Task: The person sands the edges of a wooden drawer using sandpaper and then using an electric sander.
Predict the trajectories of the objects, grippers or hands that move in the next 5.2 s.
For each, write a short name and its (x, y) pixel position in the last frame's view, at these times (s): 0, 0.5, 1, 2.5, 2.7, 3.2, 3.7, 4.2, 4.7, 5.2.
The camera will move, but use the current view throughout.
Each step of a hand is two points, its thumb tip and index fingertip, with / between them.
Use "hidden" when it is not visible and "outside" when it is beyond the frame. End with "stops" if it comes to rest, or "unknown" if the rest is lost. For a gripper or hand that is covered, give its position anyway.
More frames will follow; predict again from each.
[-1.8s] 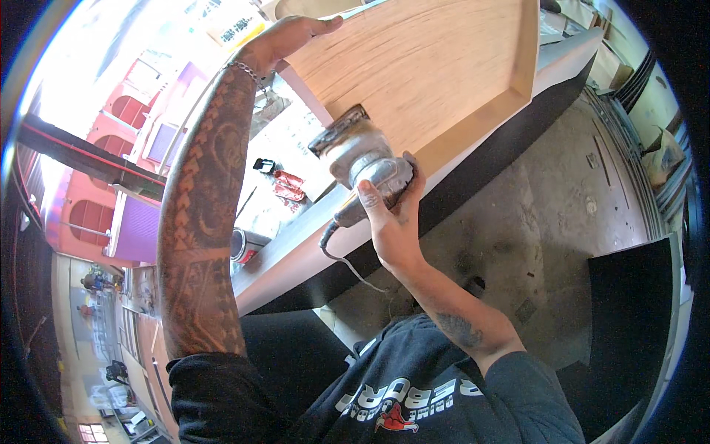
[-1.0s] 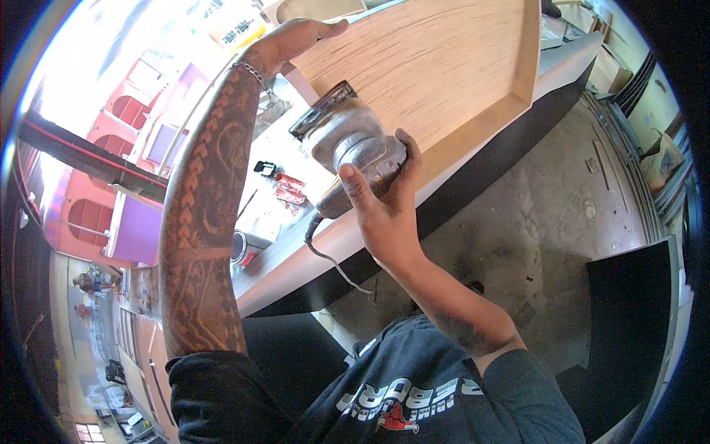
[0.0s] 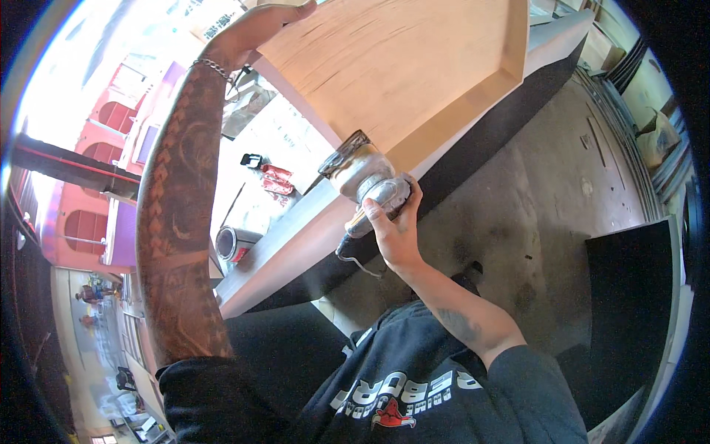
orange and gray electric sander: (366, 178) (373, 184) (360, 163) (351, 162) (364, 174) (356, 165) (371, 193) (383, 207) stops
left hand: (314, 5)/(313, 27) (311, 5)/(313, 26) (317, 3)/(315, 25) (303, 2)/(307, 21) (304, 4)/(306, 21) (302, 3)/(307, 21) (298, 3)/(305, 18) (302, 2)/(315, 21) stops
right hand: (370, 200)/(401, 175) (376, 201)/(401, 180) (361, 186)/(393, 161) (349, 188)/(386, 159) (364, 193)/(395, 172) (353, 189)/(390, 162) (371, 211)/(398, 195) (381, 221)/(406, 209) (387, 222)/(410, 210) (387, 221)/(411, 208)

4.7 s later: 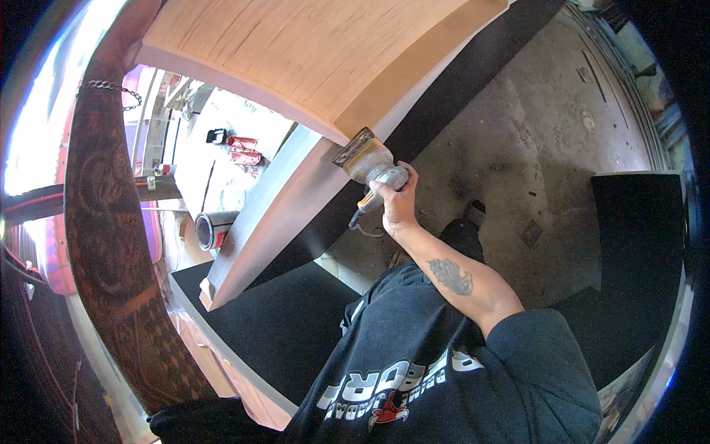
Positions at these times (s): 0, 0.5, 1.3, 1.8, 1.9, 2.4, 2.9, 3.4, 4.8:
orange and gray electric sander: (369, 163) (370, 160) (366, 157) (358, 158) (367, 151) (354, 156) (377, 160) (372, 161) (341, 134)
right hand: (373, 180)/(398, 161) (373, 179)/(398, 159) (370, 177)/(398, 154) (362, 179)/(387, 155) (365, 176)/(392, 150) (356, 178)/(383, 151) (384, 177)/(408, 159) (376, 178)/(403, 158) (349, 159)/(381, 126)

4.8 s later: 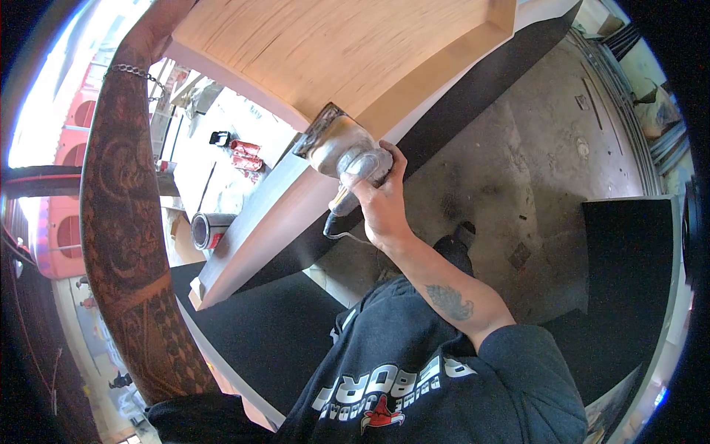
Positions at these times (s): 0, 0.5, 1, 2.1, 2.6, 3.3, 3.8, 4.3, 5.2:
orange and gray electric sander: (342, 148) (357, 159) (370, 174) (400, 180) (373, 179) (369, 172) (331, 142) (249, 95) (215, 196)
left hand: outside outside outside outside outside outside outside outside (221, 243)/(217, 206)
right hand: (347, 172)/(379, 143) (360, 178)/(389, 157) (375, 191)/(400, 173) (407, 193)/(427, 179) (382, 196)/(400, 176) (378, 189)/(398, 169) (339, 171)/(372, 137) (251, 126)/(314, 67) (248, 241)/(201, 222)

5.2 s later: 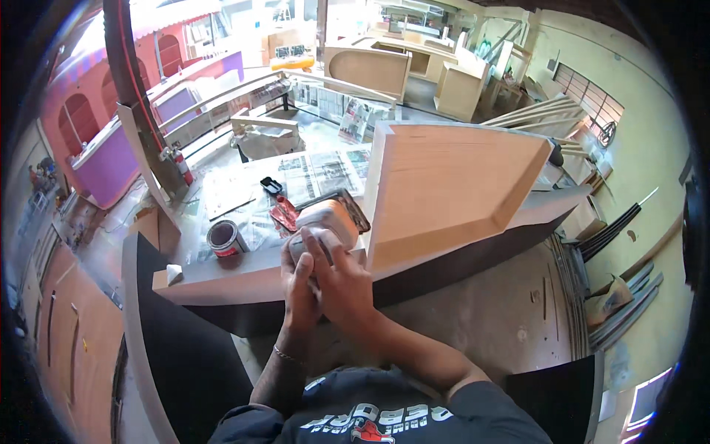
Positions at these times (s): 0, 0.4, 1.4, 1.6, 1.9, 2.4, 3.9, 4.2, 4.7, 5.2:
orange and gray electric sander: (327, 225) (351, 223) (348, 193) (344, 185) (346, 174) (345, 162) (341, 169) (342, 162) (343, 150) (353, 186)
left hand: (310, 255)/(307, 232) (329, 235)/(329, 220) (308, 179)/(333, 185) (306, 169)/(333, 177) (306, 157)/(335, 164) (306, 141)/(337, 150) (304, 147)/(336, 159) (302, 140)/(331, 150) (302, 130)/(333, 137) (316, 169)/(337, 179)
right hand: (317, 269)/(312, 232) (332, 266)/(322, 224) (328, 260)/(321, 232) (341, 262)/(337, 236) (372, 289)/(372, 268) (413, 334)/(414, 324) (416, 347)/(418, 339) (415, 346)/(417, 338) (417, 347)/(419, 338) (425, 345)/(426, 337)

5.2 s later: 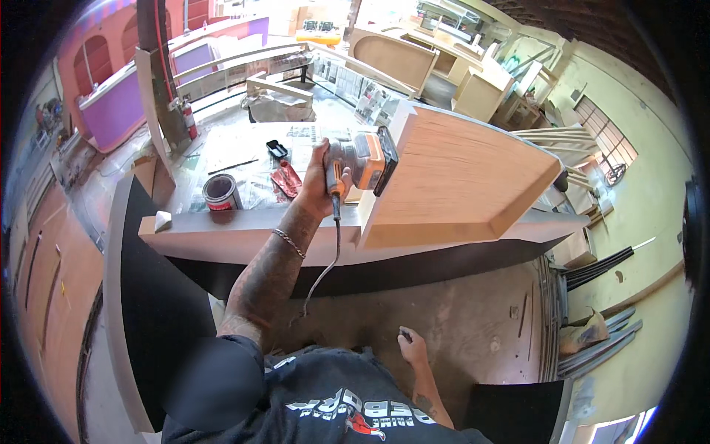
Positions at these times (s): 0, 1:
orange and gray electric sander: (359, 161) (374, 123)
left hand: (325, 137)/(344, 151) (330, 98)/(356, 111)
right hand: (399, 333)/(401, 325) (453, 89)/(452, 86)

